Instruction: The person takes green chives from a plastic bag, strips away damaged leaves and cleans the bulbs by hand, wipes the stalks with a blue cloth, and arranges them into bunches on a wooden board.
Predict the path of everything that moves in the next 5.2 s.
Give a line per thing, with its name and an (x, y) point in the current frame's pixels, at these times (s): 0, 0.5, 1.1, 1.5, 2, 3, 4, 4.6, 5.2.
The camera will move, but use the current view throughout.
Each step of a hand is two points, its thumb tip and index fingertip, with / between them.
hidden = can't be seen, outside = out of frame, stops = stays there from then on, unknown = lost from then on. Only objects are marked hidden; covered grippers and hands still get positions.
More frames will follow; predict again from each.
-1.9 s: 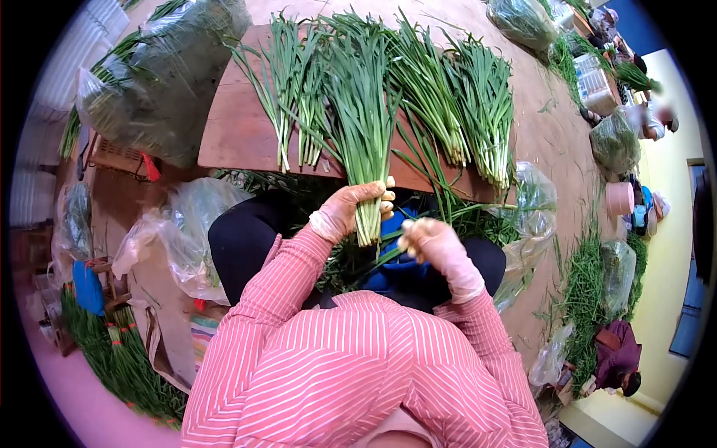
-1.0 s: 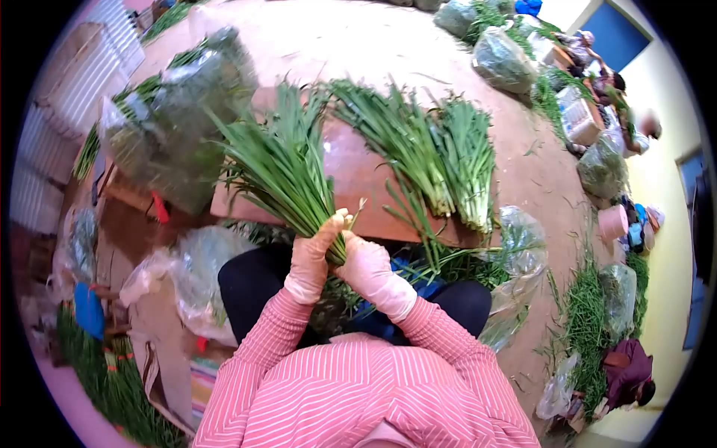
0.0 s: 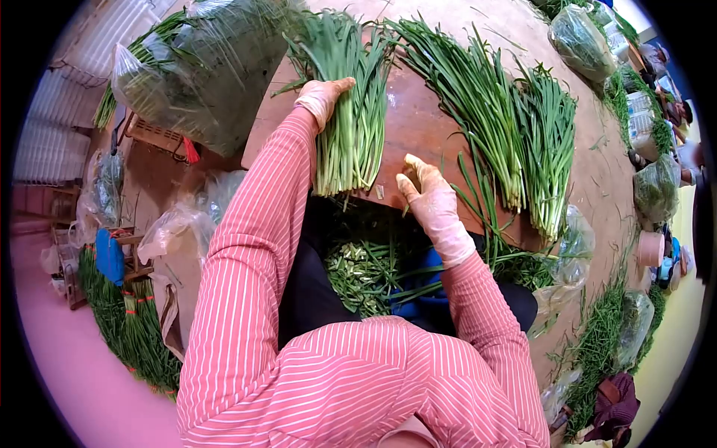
bunch of green chives: (339, 106) (341, 110) (365, 108) (361, 96) stops
blue cloth: (421, 286) (421, 286) (421, 286) (437, 279) (474, 312) (419, 316) (435, 249) (414, 255) (413, 253)
left hand: (351, 80)/(331, 91) (335, 99)/(285, 90) (374, 87)/(320, 72) (357, 102)/(329, 76) (397, 215)/(406, 204) (348, 291)/(376, 285) (349, 125)/(357, 102) (375, 116)/(390, 98) (376, 115)/(392, 98)
right hand: (400, 179)/(409, 159) (362, 154)/(396, 125) (462, 201)/(465, 187) (434, 297)/(442, 286) (557, 308)/(554, 297) (431, 339)/(438, 291) (436, 224)/(480, 170) (400, 266)/(375, 236) (401, 267)/(377, 228)

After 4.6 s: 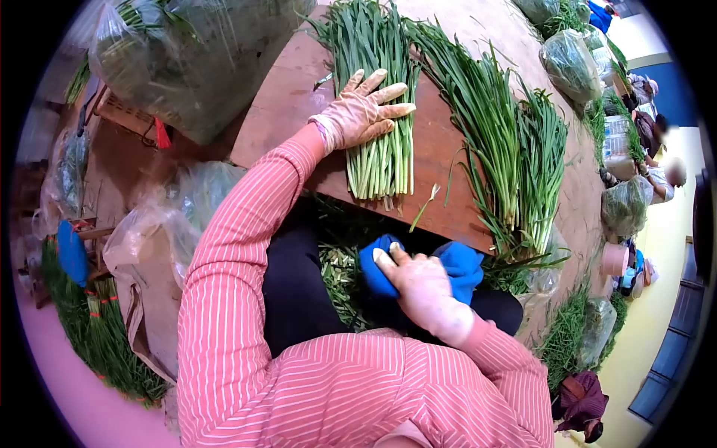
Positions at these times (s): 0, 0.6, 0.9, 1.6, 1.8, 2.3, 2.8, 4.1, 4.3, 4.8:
bunch of green chives: (375, 99) (375, 99) (375, 99) (375, 99) (375, 99) (374, 93) (383, 105) (404, 198) (437, 171) (448, 61)
blue cloth: (420, 269) (425, 269) (437, 225) (408, 294) (395, 288) (406, 311) stops
left hand: (391, 122)/(410, 105) (393, 121)/(412, 106) (404, 133)/(417, 123) (333, 99)/(319, 86) (335, 106)/(317, 95) (363, 113)/(346, 117) (417, 170)/(418, 173) (424, 250)/(431, 244) (445, 259)/(440, 225) (415, 160)/(432, 134)
right hand: (407, 281)/(382, 249) (410, 282)/(390, 244) (435, 184)/(438, 138) (412, 310)/(398, 274) (387, 294)/(389, 292) (410, 156)/(438, 136) (374, 206)/(412, 184) (438, 238)/(428, 215) (435, 197)/(422, 161) (423, 148)/(430, 109)

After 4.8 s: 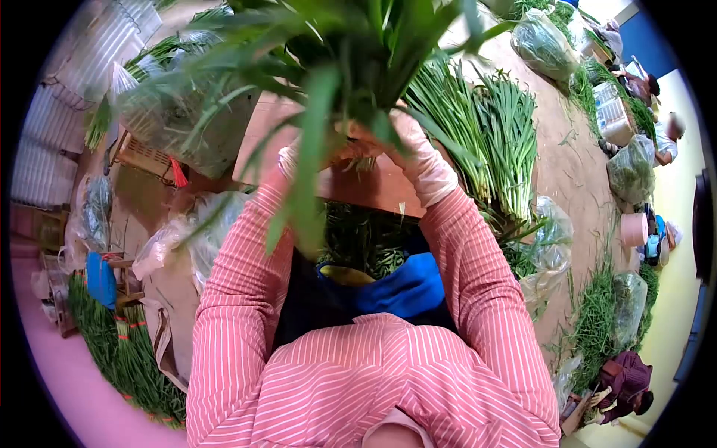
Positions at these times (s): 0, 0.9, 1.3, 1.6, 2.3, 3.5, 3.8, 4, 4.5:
bunch of green chives: (353, 67) (327, 126) (342, 127) (334, 123) (289, 80) (309, 109) stops
single chive stalk: hidden hidden hidden hidden hidden (400, 152) (406, 172) (400, 173) (381, 158)
left hand: (354, 146)/(363, 124) (339, 122)/(351, 124) (348, 126)/(352, 132) (355, 141)/(320, 143) (308, 107)/(280, 89) (399, 192)/(410, 193) (406, 206)/(419, 212) (401, 208)/(412, 210) (390, 184)/(401, 183)
right hand: (338, 130)/(344, 104) (343, 200)/(348, 166) (336, 202)/(337, 196) (337, 210)/(345, 199) (387, 221)/(396, 192) (405, 250)/(405, 258) (398, 237)/(397, 241) (399, 231)/(403, 234) (388, 281)/(391, 281)

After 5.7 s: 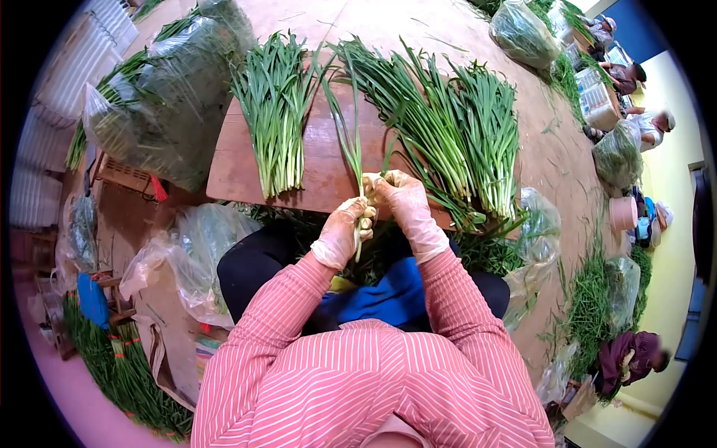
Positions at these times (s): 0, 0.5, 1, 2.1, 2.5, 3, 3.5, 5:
bunch of green chives: (276, 114) (276, 114) (276, 114) (276, 114) (276, 114) (288, 105) (278, 109) (278, 109)
bunch of green chives: (420, 118) (420, 118) (420, 118) (420, 118) (420, 118) (410, 116) (382, 127) (380, 128)
single chive stalk: (355, 168) (328, 157) (341, 159) (325, 145) (232, 123) hidden hidden hidden
left hand: (360, 200)/(368, 201) (334, 172)/(351, 170) (349, 178)/(367, 174) (324, 156)/(334, 151) (235, 118)/(240, 115) (276, 119)/(252, 107) (266, 118)/(239, 108) (344, 172)/(354, 171)
right hand: (372, 177)/(370, 179) (381, 262)/(398, 262) (360, 226)/(359, 237) (323, 214)/(326, 232) (366, 251)/(366, 262) (446, 159)/(463, 147) (439, 156)/(446, 150) (365, 211)/(383, 217)

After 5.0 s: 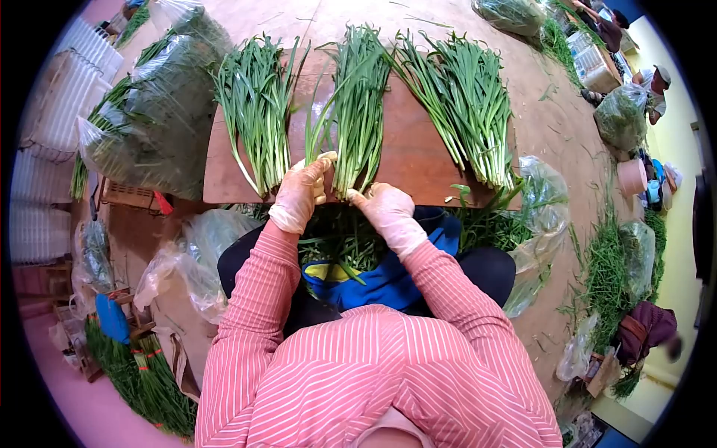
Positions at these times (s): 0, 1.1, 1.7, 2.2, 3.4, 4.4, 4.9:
bunch of green chives: (358, 112) (360, 107) (352, 111) (377, 49) (207, 272) (219, 338) (219, 334)
left hand: (324, 159)/(335, 158) (376, 181)/(377, 175) (384, 164)/(384, 144) (387, 138)/(376, 79) (165, 273)/(159, 253) (188, 338)/(185, 324) (167, 343)/(159, 333)
right hand: (354, 195)/(374, 200) (369, 172)/(388, 158) (371, 160)/(398, 115) (341, 93)/(351, 59) (292, 263)/(303, 234) (297, 257)/(306, 244) (354, 266)/(364, 250)

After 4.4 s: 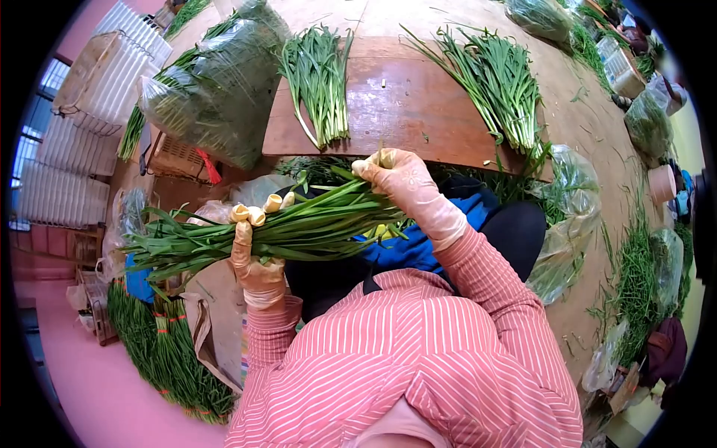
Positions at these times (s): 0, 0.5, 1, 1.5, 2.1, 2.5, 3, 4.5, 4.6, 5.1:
bunch of green chives: (269, 230) (269, 227) (256, 217) (268, 206) (275, 200) (280, 196) (268, 189) (288, 164) (285, 168) (291, 182)
left hand: (235, 228)/(238, 211) (211, 234)/(206, 221) (190, 230)/(183, 218) (197, 209)/(200, 191) (204, 196)/(202, 179) (212, 192)/(212, 173) (206, 188)/(208, 172) (263, 142)/(267, 129) (263, 144)/(267, 131) (246, 163)/(255, 136)
right hand: (358, 164)/(364, 164) (407, 178)/(414, 174) (458, 170)/(467, 161) (399, 172)/(398, 177) (383, 181)/(378, 177) (376, 190)/(375, 168) (451, 167)/(453, 160) (373, 178)/(369, 156) (375, 180)/(373, 161) (424, 161)/(425, 139)

